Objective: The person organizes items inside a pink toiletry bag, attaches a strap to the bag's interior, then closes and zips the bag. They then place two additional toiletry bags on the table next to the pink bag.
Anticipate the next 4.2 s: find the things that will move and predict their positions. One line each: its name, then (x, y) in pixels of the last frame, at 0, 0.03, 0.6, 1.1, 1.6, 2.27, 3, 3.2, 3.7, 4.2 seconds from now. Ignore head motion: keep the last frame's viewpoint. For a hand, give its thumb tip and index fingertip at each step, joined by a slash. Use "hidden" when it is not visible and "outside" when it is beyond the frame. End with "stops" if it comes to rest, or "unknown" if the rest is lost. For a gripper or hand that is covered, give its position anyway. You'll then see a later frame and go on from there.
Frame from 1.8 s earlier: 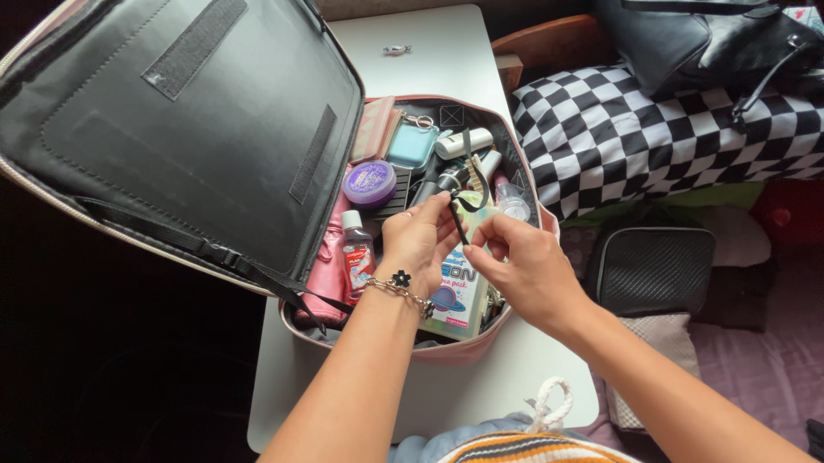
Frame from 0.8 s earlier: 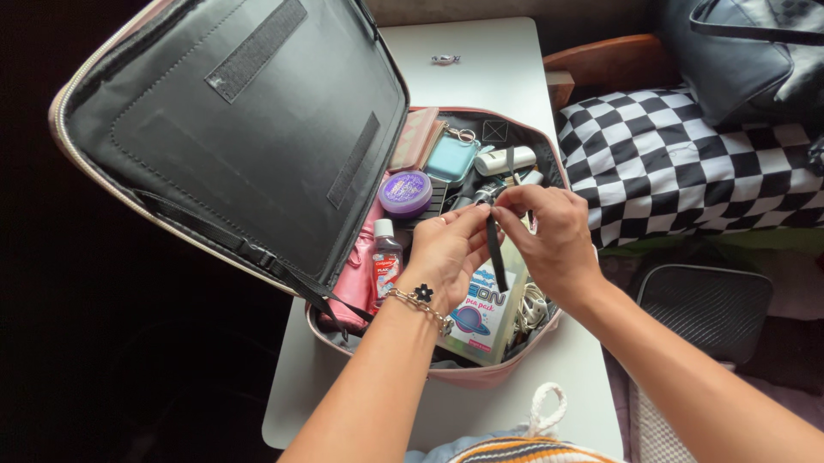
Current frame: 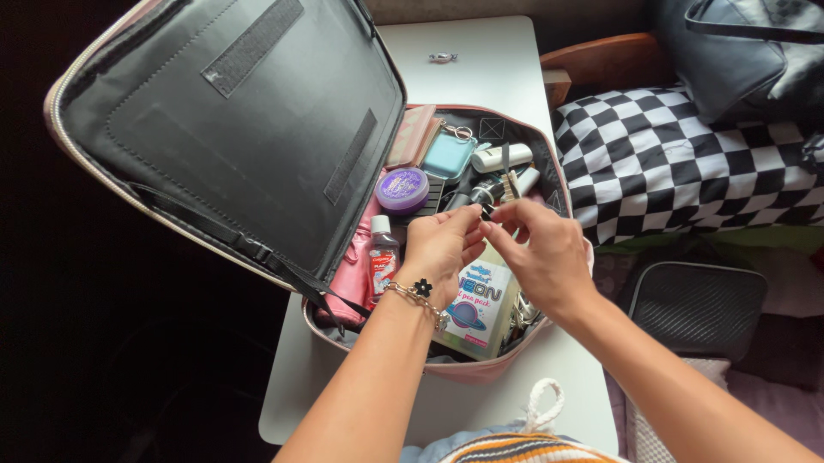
black strap with buckle: (487, 215) (487, 215) (490, 220) (473, 228) (471, 221) (476, 209) (478, 210) (481, 202) stops
left hand: (477, 207)/(480, 216) (478, 207)/(480, 216) (478, 209)/(486, 217) (474, 218)/(474, 204) (465, 203)/(472, 208) (468, 192)/(476, 203) (476, 189)/(476, 195) (472, 195)/(475, 196) (481, 196)/(479, 197) (484, 187)/(484, 187)
right hand: (485, 227)/(497, 217) (486, 227)/(498, 218) (482, 244)/(492, 245) (508, 217)/(496, 204) (488, 231)/(485, 219) (487, 201)/(489, 190) (483, 203)/(486, 192) (493, 203)/(492, 192) (492, 199)/(489, 190) (490, 194)/(493, 184)

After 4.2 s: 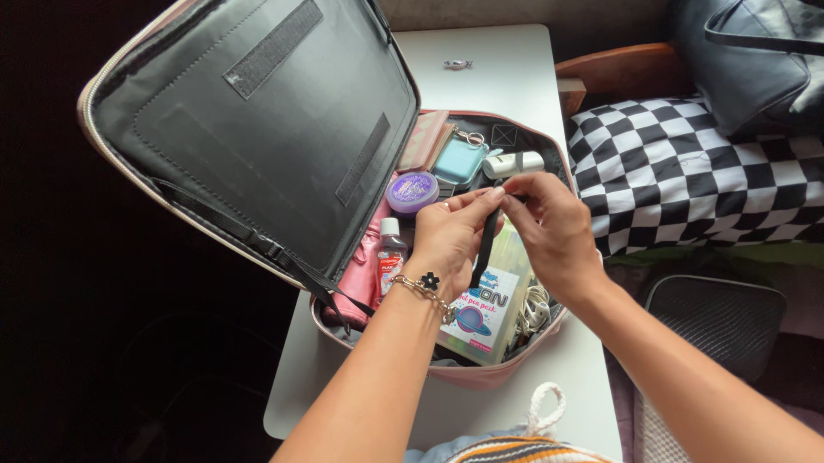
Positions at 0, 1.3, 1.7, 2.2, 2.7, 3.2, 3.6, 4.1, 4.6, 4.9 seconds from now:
black strap with buckle: (496, 206) (490, 205) (489, 205) (489, 201) (493, 201) (490, 213) (486, 227) (492, 224) (480, 213) (479, 194)
left hand: (496, 192)/(496, 193) (493, 188)/(488, 194) (489, 186)/(485, 192) (489, 189)/(485, 195) (490, 185)/(482, 192) (491, 189)/(487, 201) (483, 192)/(484, 198) (485, 182)/(488, 194) (480, 186)/(479, 184) (471, 180)/(474, 178)
right hand: (502, 200)/(505, 190) (503, 204)/(500, 187) (501, 197)/(503, 188) (495, 198)/(493, 185) (500, 198)/(503, 193) (499, 229)/(503, 233) (501, 266)/(506, 268) (510, 258)/(519, 262) (516, 212)/(513, 188) (491, 190)/(491, 178)

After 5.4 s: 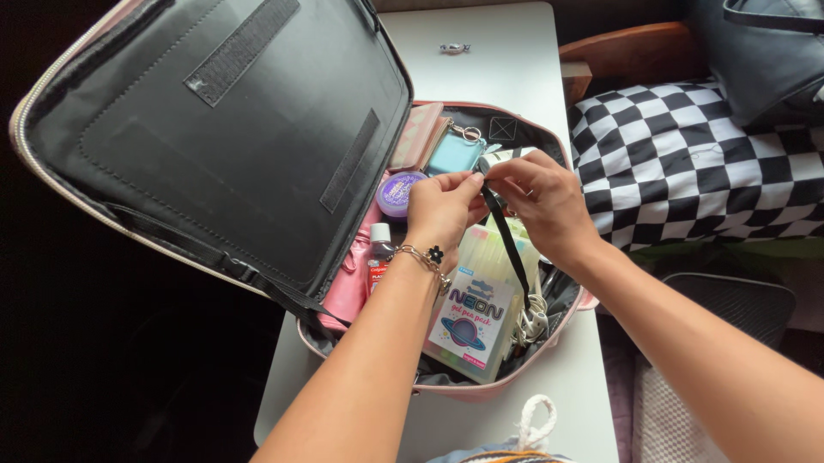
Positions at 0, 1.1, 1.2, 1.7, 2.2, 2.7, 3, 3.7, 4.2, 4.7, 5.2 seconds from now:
black strap with buckle: (489, 194) (489, 187) (488, 190) (484, 206) (486, 202) (470, 134) (456, 92) (454, 82) (457, 76) (461, 61) (462, 61)
left hand: (477, 175)/(481, 178) (480, 168)/(482, 173) (482, 169)/(484, 175) (472, 173)/(478, 183) (472, 168)/(474, 171) (446, 104)/(441, 102) (443, 84)/(437, 84) (426, 52)/(411, 53) (390, 17)/(399, 44) (431, 21)/(432, 38) (431, 21)/(432, 34)
right hand: (493, 182)/(489, 175) (493, 192)/(501, 186) (494, 197)/(496, 199) (490, 222)/(499, 227) (499, 217)/(499, 225) (480, 142)/(480, 140) (461, 89)/(449, 70) (444, 72)/(434, 82) (448, 69)/(437, 77) (459, 43)/(448, 49) (457, 44)/(448, 52)

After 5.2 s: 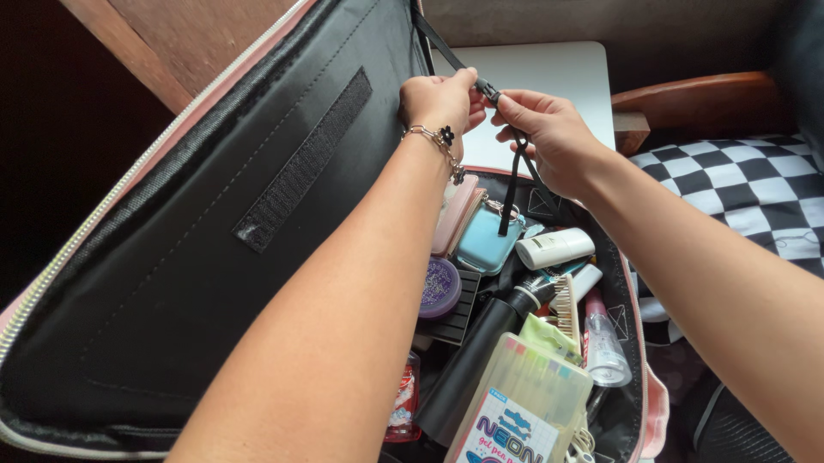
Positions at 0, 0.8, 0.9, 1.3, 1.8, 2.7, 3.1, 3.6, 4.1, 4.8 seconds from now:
pink toiletry bag: (440, 315) (440, 315) (440, 315) (440, 315) (440, 315) (429, 336) (425, 344) (390, 411) (398, 420) (398, 420)
black strap with buckle: (515, 132) (513, 136) (513, 136) (513, 136) (502, 160) stops
black strap with buckle: (270, 448) (270, 448) (270, 448) (270, 448) (270, 448) (270, 448) (270, 448) (270, 448) (270, 448) (351, 363)
left hand: (471, 71)/(470, 85) (477, 78)/(475, 92) (478, 79)/(476, 95) (477, 81)/(475, 97) (453, 88)/(437, 74) (383, 201)/(352, 149) (349, 288)/(340, 251) (312, 409)/(352, 388) (329, 318)/(327, 277) (308, 286)/(325, 300)
right hand: (501, 98)/(490, 107) (506, 100)/(496, 110) (506, 101)/(495, 108) (498, 101)/(490, 106) (553, 165)/(542, 149) (531, 264)/(514, 245) (522, 279)/(506, 257) (381, 311)/(361, 259) (372, 323)/(326, 213) (351, 325)/(343, 249)

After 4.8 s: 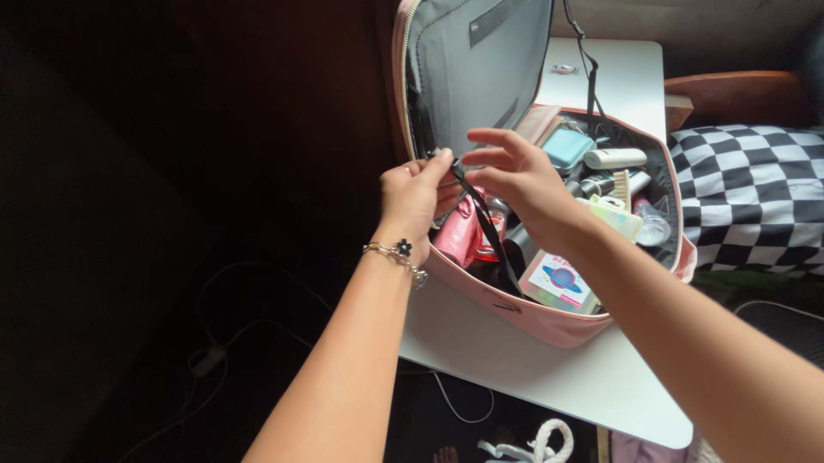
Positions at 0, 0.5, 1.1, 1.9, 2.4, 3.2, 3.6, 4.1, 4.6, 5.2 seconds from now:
pink toiletry bag: (518, 193) (518, 193) (518, 193) (518, 193) (518, 193) (521, 218) (514, 219) (516, 222) (519, 219) (521, 217)
black strap with buckle: (474, 195) (474, 198) (473, 215) (472, 222) (510, 217) (579, 220) (585, 218) (581, 219) (602, 239) (601, 285)
left hand: (447, 151)/(452, 166) (449, 157)/(456, 164) (455, 171)/(466, 177) (441, 172)/(445, 170) (489, 205)/(481, 209) (477, 151)/(422, 110) (421, 129)/(353, 99) (449, 158)/(417, 116) (461, 145)/(432, 110) (470, 142)/(441, 107)
right hand: (474, 175)/(470, 135) (478, 169)/(470, 166) (479, 193)/(472, 193) (485, 197)/(474, 203) (532, 206)/(525, 207) (586, 209)/(589, 224) (591, 210)/(590, 224) (585, 207)/(580, 214) (579, 250)/(586, 244) (631, 318)/(650, 300)

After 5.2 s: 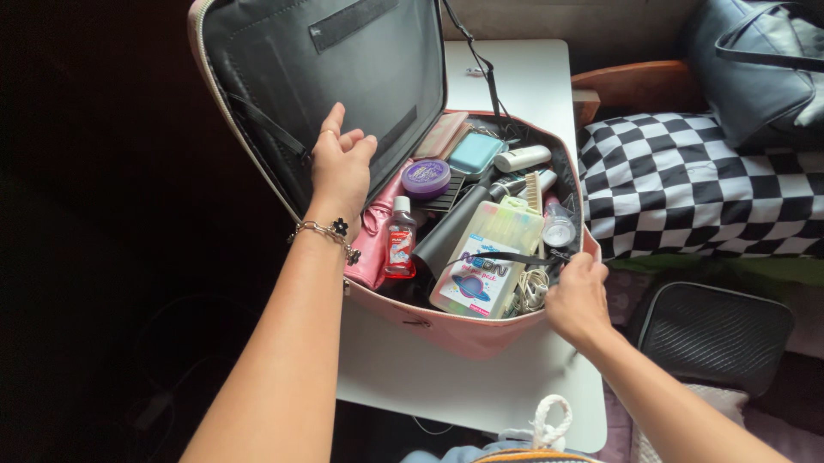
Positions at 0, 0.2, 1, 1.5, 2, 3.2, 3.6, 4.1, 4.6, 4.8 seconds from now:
black strap with buckle: (530, 260) (531, 262) (521, 204) (511, 204) (506, 192) (504, 193) (500, 191) (498, 186) (490, 184) (495, 180)
left hand: (371, 140)/(338, 107) (374, 139)/(338, 104) (370, 138)/(350, 109) (496, 178)/(500, 175) (490, 179)/(499, 180) (492, 184)/(496, 176) (483, 180)/(491, 176) (486, 183)/(495, 181) (472, 172)/(479, 169) (485, 178)/(496, 174)
right hand: (560, 287)/(575, 267) (570, 287)/(571, 268) (520, 198)/(506, 207) (515, 184)/(500, 195) (514, 187)/(515, 201) (509, 191)/(507, 197) (514, 189)/(500, 200) (510, 185)/(511, 198) (513, 188)/(500, 196) (512, 183)/(506, 192)

